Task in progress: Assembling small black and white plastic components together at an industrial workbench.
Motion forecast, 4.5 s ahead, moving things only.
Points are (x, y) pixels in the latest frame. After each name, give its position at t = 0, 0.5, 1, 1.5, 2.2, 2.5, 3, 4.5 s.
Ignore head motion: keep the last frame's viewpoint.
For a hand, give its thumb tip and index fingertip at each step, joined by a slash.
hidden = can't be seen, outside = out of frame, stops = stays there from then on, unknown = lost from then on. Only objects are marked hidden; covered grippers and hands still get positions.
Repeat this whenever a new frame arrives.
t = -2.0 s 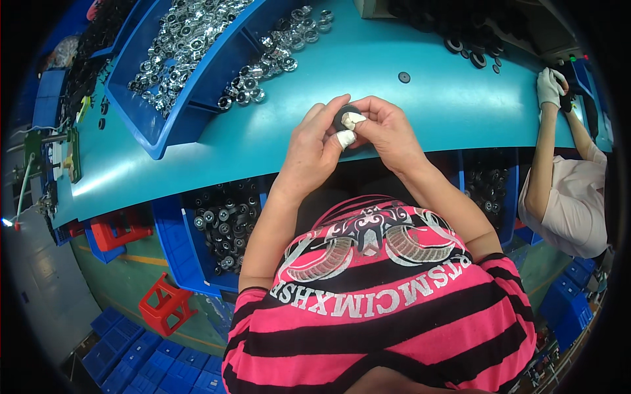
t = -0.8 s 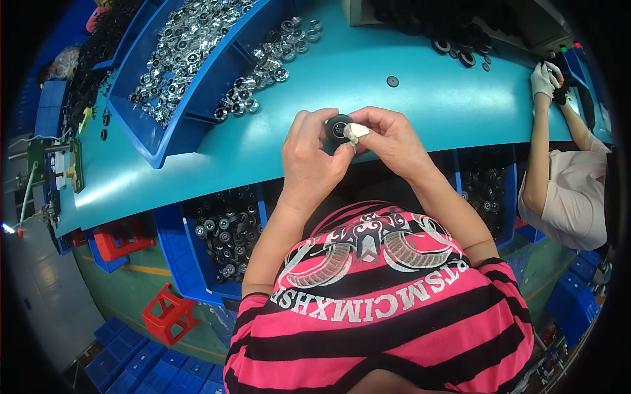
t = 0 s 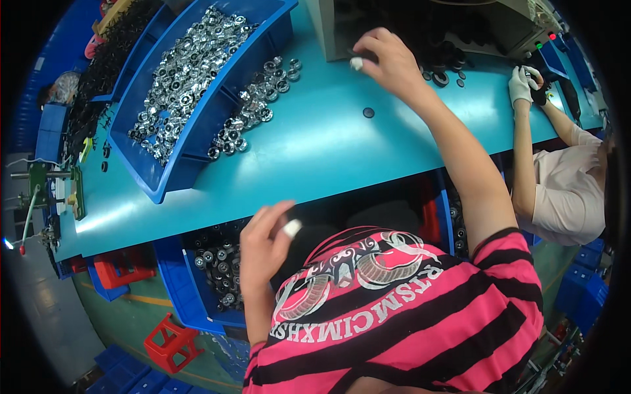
black rubber tire: (361, 53) (252, 210) (259, 209) (254, 210) (258, 215) (258, 215) (266, 212) (259, 215)
chrome wheel hub: (293, 75) (293, 75) (297, 80) (327, 144) (328, 167) (330, 168) (319, 181) (305, 182)
left hand: (289, 225)/(285, 200) (234, 206)/(255, 191) (237, 208)/(255, 197) (233, 205)/(254, 205) (240, 213)/(257, 213) (239, 212)/(257, 213) (259, 217)/(268, 204) (265, 212)/(260, 206)
right hand: (358, 66)/(360, 52) (267, 168)/(261, 150) (256, 142)/(249, 131) (273, 192)/(265, 178) (271, 221)/(267, 202) (273, 221)/(271, 201) (276, 220)/(268, 212) (273, 222)/(261, 211)

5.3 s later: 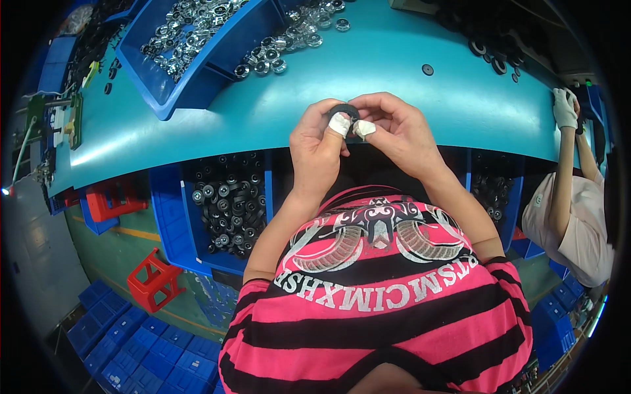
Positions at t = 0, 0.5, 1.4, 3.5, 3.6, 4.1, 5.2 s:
black rubber tire: (343, 117) (350, 113) (373, 90) (387, 101) (389, 96) (388, 103) (389, 105)
chrome wheel hub: (345, 121) (352, 116) (373, 92) hidden hidden (389, 104) (395, 106)
left hand: (345, 117)/(346, 104) (349, 112)/(352, 99) (374, 100)/(371, 76) (385, 105)/(383, 92) (386, 101)/(383, 88) (388, 108)/(385, 91) (405, 128)/(394, 87)
right hand: (362, 127)/(352, 106) (365, 121)/(361, 93) (392, 96)/(381, 78) (404, 115)/(396, 87) (405, 111)/(396, 84) (404, 111)/(393, 92) (407, 108)/(397, 90)

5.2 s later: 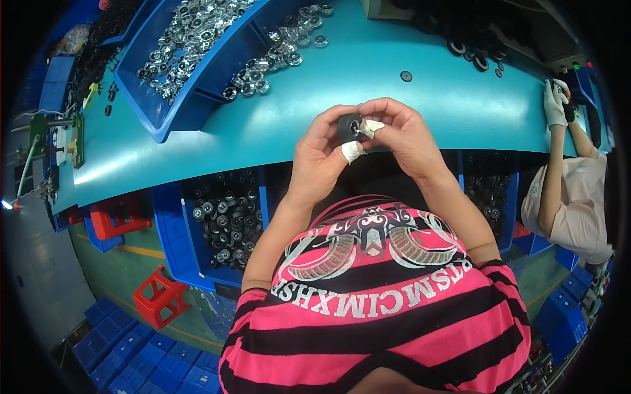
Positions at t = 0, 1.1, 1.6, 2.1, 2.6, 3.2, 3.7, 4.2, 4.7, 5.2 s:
black rubber tire: hidden hidden hidden (435, 79) (287, 149) (281, 152) (291, 148) (309, 146) (321, 148) (324, 151)
chrome wheel hub: (320, 41) (320, 41) (320, 41) (320, 41) (320, 41) (343, 52) (356, 129) (352, 143) (346, 146) (345, 149)
left hand: (364, 147)/(352, 109) (356, 145)/(348, 118) (298, 226)/(285, 207) (364, 155)/(366, 130) (301, 156)/(293, 127) (255, 150)/(301, 142) (266, 146)/(300, 131) (282, 141)/(316, 131) (296, 142)/(331, 133) (307, 151)/(329, 137)
right hand: (368, 127)/(358, 111) (358, 134)/(347, 121) (519, 73)/(525, 67) (436, 100)/(439, 71) (326, 87)/(310, 61) (318, 70)/(308, 58) (327, 154)/(322, 129) (334, 159)/(332, 136) (335, 162)/(334, 140) (335, 167)/(330, 151)

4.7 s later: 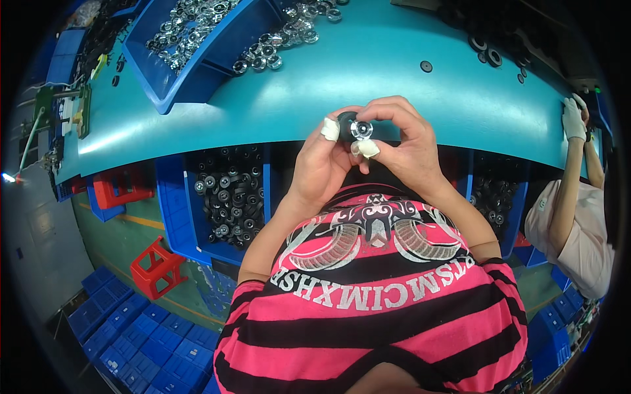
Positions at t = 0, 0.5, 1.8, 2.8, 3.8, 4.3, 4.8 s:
black rubber tire: (348, 125) (351, 129) (346, 127) (342, 117) (348, 120) (349, 112) (350, 115)
chrome wheel hub: (361, 129) (360, 132) (345, 128) (347, 117) (353, 115) (356, 114) hidden
left hand: (322, 116)/(360, 111) (334, 126)/(358, 114) (350, 128)/(352, 113) (346, 120)/(350, 103) (352, 121)/(355, 110) (347, 117)/(351, 96) (352, 120)/(354, 98)
right hand: (363, 143)/(365, 119) (362, 148)/(360, 130) (361, 143)/(354, 124) (358, 131)/(352, 113) (366, 128)/(361, 111) (372, 125)/(355, 98) (367, 126)/(355, 103)

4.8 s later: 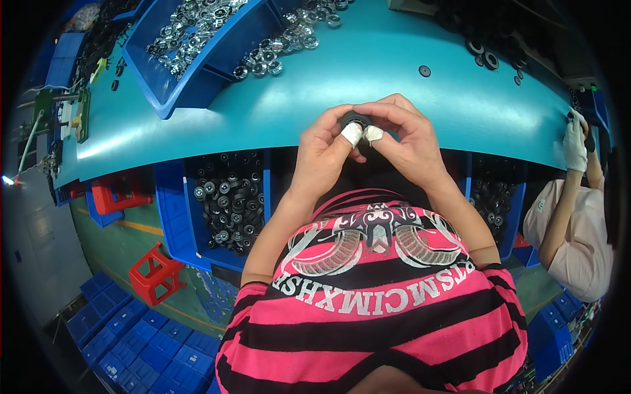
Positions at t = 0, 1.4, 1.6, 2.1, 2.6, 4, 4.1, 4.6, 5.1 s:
black rubber tire: (354, 123) (355, 126) (354, 133) (354, 134) (356, 128) (372, 135) (357, 143) hidden hidden
chrome wheel hub: hidden (357, 130) (357, 130) (358, 130) (358, 129) (372, 135) (357, 143) hidden hidden
black rubber tire: (490, 60) (490, 60) (490, 60) (490, 60) (490, 60) (490, 60) (490, 60) (501, 64) (360, 119)
left hand: (356, 128)/(358, 107) (348, 130)/(351, 116) (352, 135)/(354, 117) (353, 138)/(351, 126) (363, 144)/(354, 108) (377, 145)/(369, 118) (368, 158)/(356, 130) (358, 179)/(361, 152) (349, 144)/(343, 105)
right hand: (371, 134)/(360, 112) (368, 141)/(360, 113) (370, 144)/(361, 116) (374, 140)/(359, 124) (373, 126)/(360, 112) (412, 127)/(399, 111) (473, 102)/(467, 85) (528, 79)/(534, 67) (358, 149)/(357, 99)

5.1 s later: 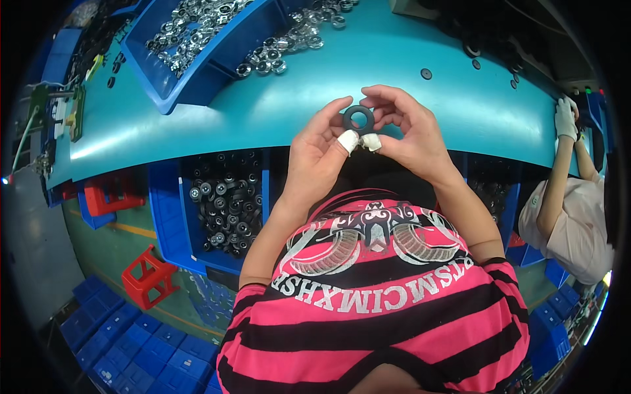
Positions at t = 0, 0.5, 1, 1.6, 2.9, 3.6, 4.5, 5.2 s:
black rubber tire: (358, 119) (320, 119) (326, 126) (330, 129) (344, 130) (347, 133) (341, 133) (344, 126)
chrome wheel hub: (338, 22) (338, 22) (348, 23) (375, 116) (371, 125) (353, 135) (340, 137) (344, 132)
left hand: (357, 137)/(351, 100) (280, 118)/(323, 108) (280, 121)/(334, 119) (299, 124)/(342, 118) (330, 133)/(350, 117) (338, 130)/(358, 119) (359, 137)/(356, 120) (356, 132)/(354, 115)
right hand: (366, 142)/(366, 93) (335, 66)/(323, 40) (330, 47)/(329, 29) (372, 135)/(365, 108) (371, 146)/(375, 125) (369, 150)/(369, 139) (367, 144)/(359, 126) (363, 141)/(358, 121)

